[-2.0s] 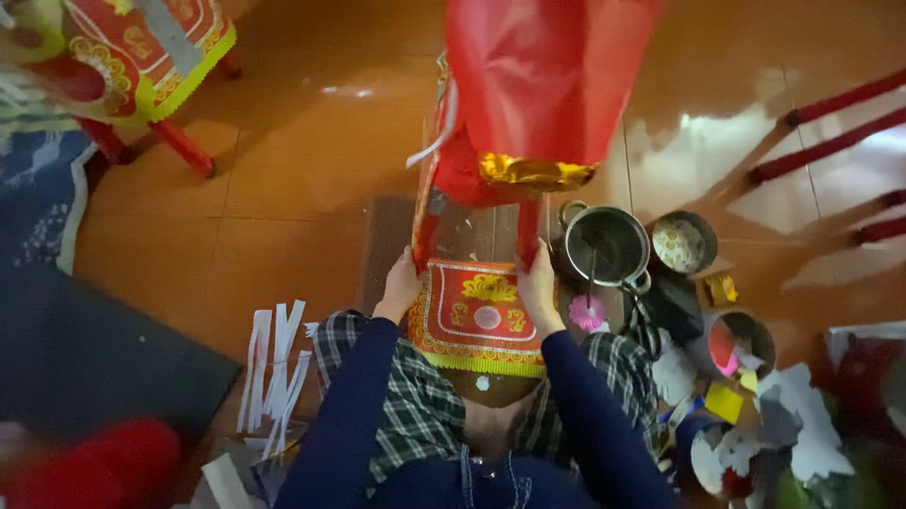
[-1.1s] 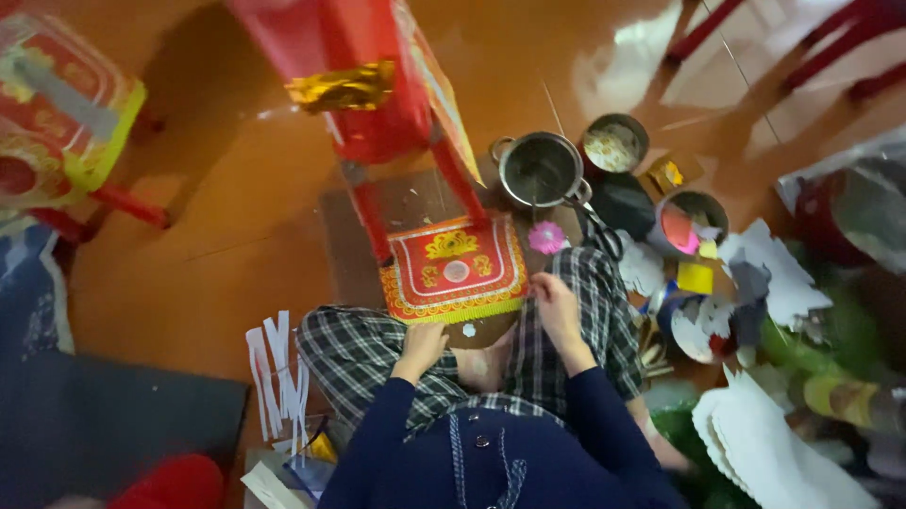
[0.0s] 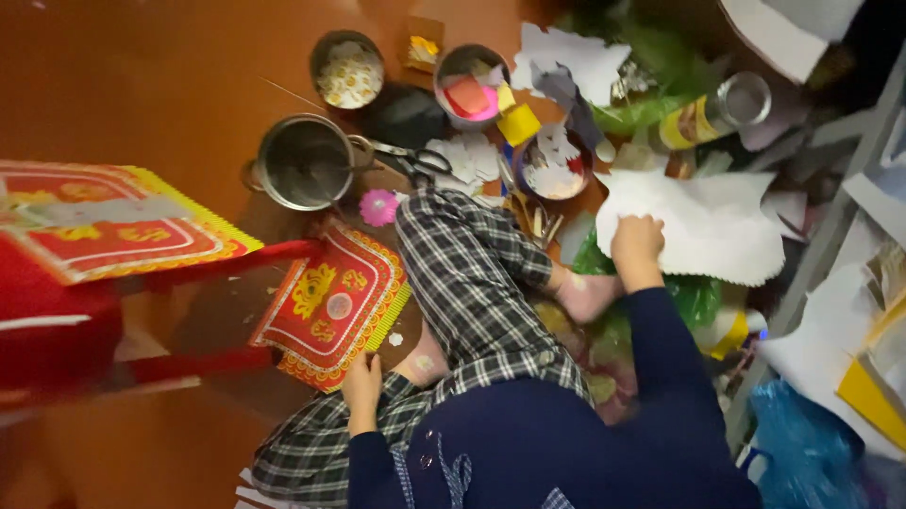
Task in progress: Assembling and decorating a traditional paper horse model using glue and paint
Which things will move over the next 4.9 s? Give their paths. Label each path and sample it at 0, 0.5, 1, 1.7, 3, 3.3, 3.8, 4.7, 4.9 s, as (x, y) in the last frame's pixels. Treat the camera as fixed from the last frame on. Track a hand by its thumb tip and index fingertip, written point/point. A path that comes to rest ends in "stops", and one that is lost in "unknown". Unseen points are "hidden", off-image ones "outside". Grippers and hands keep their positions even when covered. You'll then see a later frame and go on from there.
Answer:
scalloped decorative chest paper with white back: (694, 226) (646, 232) (460, 247) (344, 340) (308, 368) (289, 385) (301, 377) (301, 373) (307, 367)
thin glue brush: (324, 205) (324, 205) (324, 205) (321, 182) (367, 289) (346, 297) (312, 346) (324, 401) (327, 408)
left hand: (377, 354)/(373, 354) (373, 360)/(370, 355) (364, 354)/(372, 358) (329, 383)/(328, 378) (323, 405)/(282, 401) (310, 418)/(273, 410) (319, 404)/(288, 397) (277, 402)/(300, 390) (277, 413)/(308, 395)
right hand: (616, 221)/(628, 230) (640, 223)/(650, 230) (403, 291)/(413, 283) (341, 201)/(338, 194) (409, 285)/(397, 283) (387, 298)/(372, 292) (358, 337)/(337, 338) (364, 388)/(351, 389) (369, 393)/(352, 392)

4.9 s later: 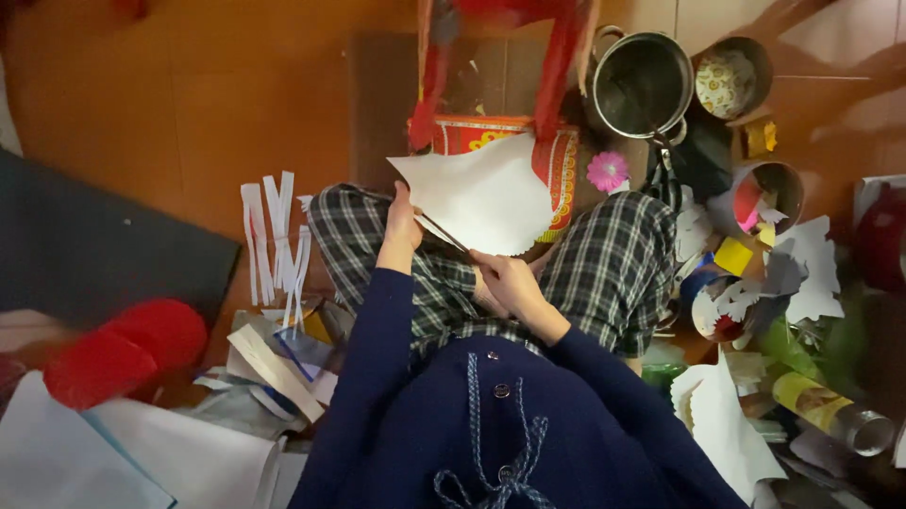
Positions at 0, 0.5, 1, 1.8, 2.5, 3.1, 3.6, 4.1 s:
scalloped decorative chest paper with white back: (478, 195) (484, 202) (476, 204) (476, 200) (474, 198) (477, 203) (482, 201) (504, 213)
thin glue brush: (446, 235) (472, 250) (677, 142) (625, 181) (570, 152) (588, 202) (686, 127) (689, 137)
left hand: (397, 184)/(412, 200) (419, 186)/(416, 187) (419, 199)/(407, 189) (433, 204)/(415, 178) (427, 212)/(404, 180) (435, 218)/(412, 182) (441, 215)/(421, 188) (470, 226)/(454, 182)
right hand: (483, 266)/(471, 250) (488, 279)/(473, 261) (637, 179)/(642, 174) (634, 217)/(626, 204) (577, 181)/(575, 185) (593, 218)/(593, 226) (661, 149)/(655, 154) (440, 181)/(454, 171)

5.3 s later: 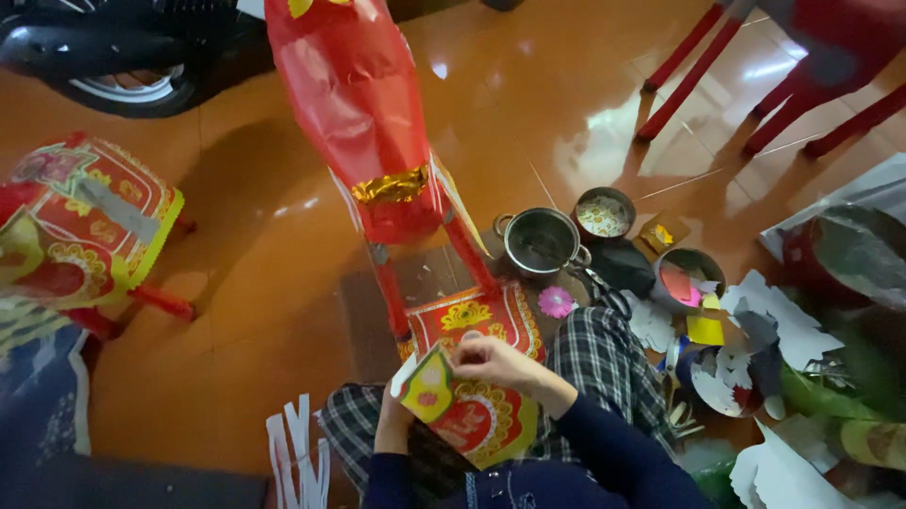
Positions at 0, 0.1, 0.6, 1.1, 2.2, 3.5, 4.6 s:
red paper horse model: (379, 158) (379, 158) (379, 158) (379, 158) (379, 158) (357, 185) (343, 195)
scalloped decorative chest paper with white back: (474, 410) (470, 404) (455, 368) (431, 294) (425, 252) (433, 250) (430, 243)
left hand: (416, 362)/(424, 367) (416, 359)/(424, 364) (382, 332)/(392, 342) (343, 263)/(348, 267) (322, 206)/(335, 217) (333, 196)/(326, 192) (335, 257)/(319, 251)
right hand: (452, 373)/(455, 370) (457, 369)/(460, 366) (481, 338)/(475, 327) (477, 231)/(481, 240) (467, 181)/(463, 194) (419, 175)/(417, 175) (470, 210)/(464, 197)

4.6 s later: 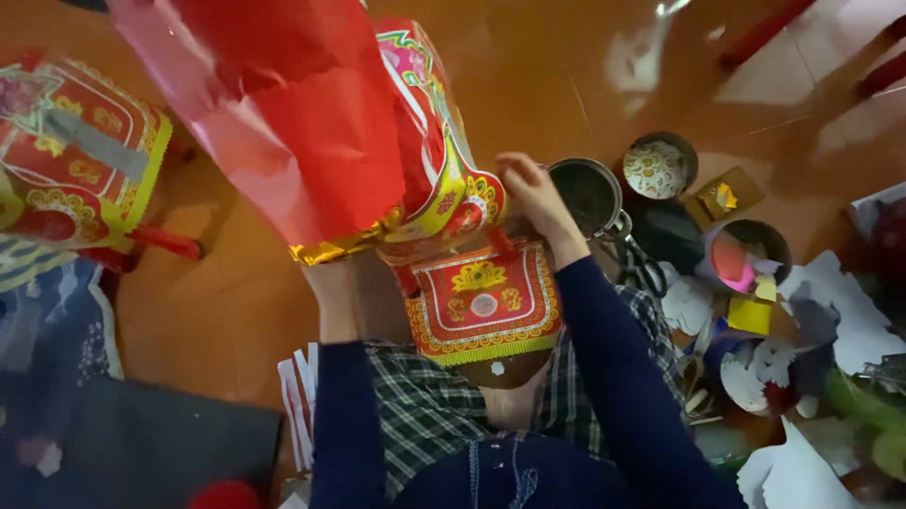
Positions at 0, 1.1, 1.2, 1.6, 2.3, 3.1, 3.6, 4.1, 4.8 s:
red paper horse model: (347, 148) (338, 119) (334, 112) (360, 112) (391, 139) (396, 140) (397, 128) (396, 134) (364, 120)
scalloped decorative chest paper with white back: (450, 215) (449, 267) (451, 266) (441, 246) (459, 223) (460, 215) (459, 209) stops
left hand: (339, 227)/(322, 216) (474, 117)/(472, 123) (488, 135)/(486, 132) (492, 284)/(499, 263) (422, 314)/(426, 301) (382, 227)/(362, 198) (365, 200)/(365, 168) (376, 198)/(367, 177) (408, 173)/(391, 154)
right hand: (503, 176)/(496, 158) (496, 203)/(493, 179) (498, 197)/(489, 190) (492, 220)/(480, 210) (504, 184)/(503, 180) (509, 135)/(514, 152) (486, 116)/(487, 124) (474, 103)/(472, 110) (459, 100)/(458, 79)

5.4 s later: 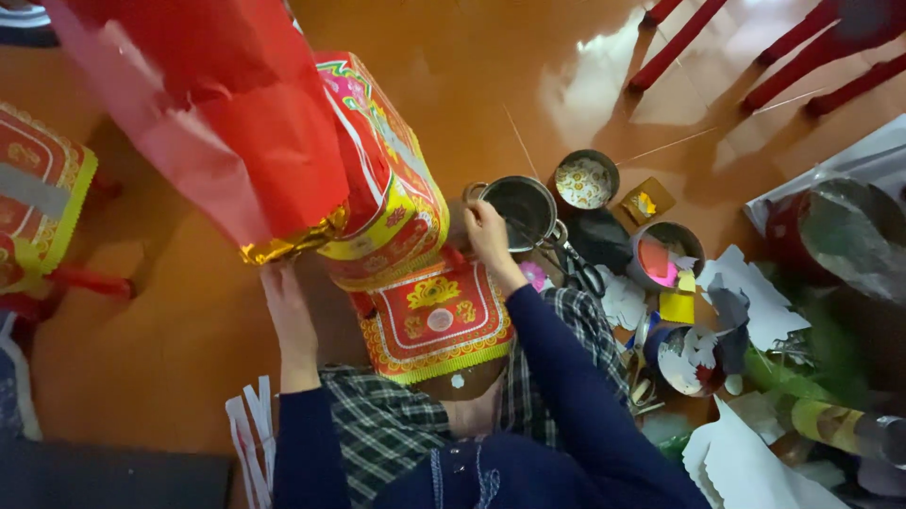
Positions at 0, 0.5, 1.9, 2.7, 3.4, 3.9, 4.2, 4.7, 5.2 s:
red paper horse model: (297, 163) (306, 163) (298, 158) (378, 179) (354, 196) (365, 187) (347, 177) (316, 167) (333, 164)
scalloped decorative chest paper with white back: (389, 243) (389, 243) (389, 238) (386, 248) (380, 266) stops
left hand: (302, 262)/(280, 247) (437, 300)/(445, 281) (472, 260)/(462, 247) (374, 288)/(358, 265) (451, 298)/(440, 280) (455, 276)/(431, 262) (375, 310)/(362, 311) (373, 297)/(348, 281) (365, 299)/(343, 274)
right hand: (464, 210)/(463, 203) (469, 220)/(469, 209) (456, 233)/(461, 217) (430, 210)/(425, 179) (396, 236)/(393, 190) (403, 222)/(402, 165) (426, 191)/(418, 161) (361, 212)/(373, 166) (432, 192)/(432, 152)

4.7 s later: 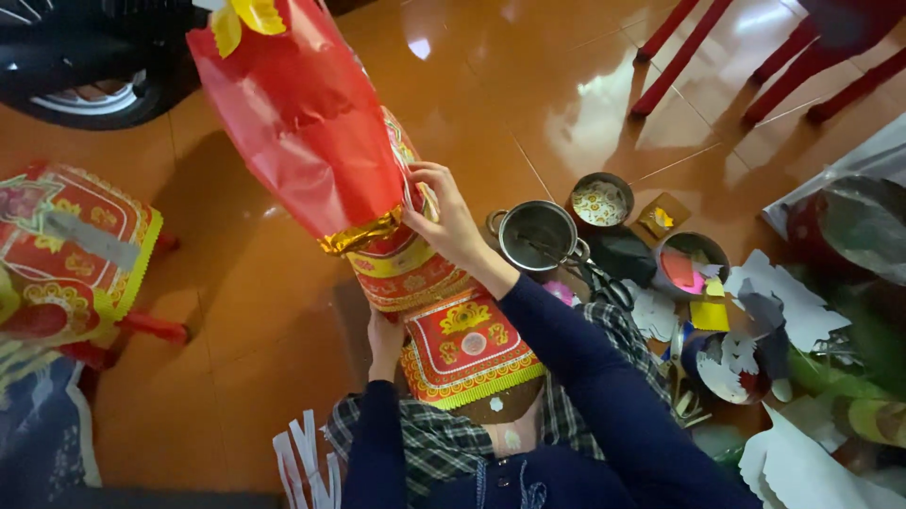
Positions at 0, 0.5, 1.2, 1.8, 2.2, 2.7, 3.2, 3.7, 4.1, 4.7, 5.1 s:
red paper horse model: (354, 191) (363, 195) (360, 203) (394, 198) (404, 217) (400, 212) (396, 213) (389, 213) (371, 196) stops
thin glue brush: (549, 250) (549, 250) (549, 250) (549, 250) (549, 250) (549, 250) (549, 250) (549, 250) (549, 250) (545, 249) (524, 268)
left hand: (405, 312)/(382, 299) (398, 314)/(378, 291) (402, 311)/(384, 291) (403, 318)/(389, 298) (403, 316)/(389, 303) (402, 315)/(390, 309) (353, 311)/(342, 300) (349, 286)/(366, 266) (380, 365)/(382, 358) (406, 383)/(407, 378) (406, 385)/(409, 382)
right hand: (399, 212)/(407, 174) (455, 196)/(454, 164) (475, 236)/(475, 216) (476, 280)/(470, 263) (477, 283)/(474, 266) (473, 281)/(470, 267) (472, 280)/(470, 272) (469, 281)/(470, 269) (492, 316)/(495, 312) (562, 266)/(557, 265) (535, 296)/(530, 289)

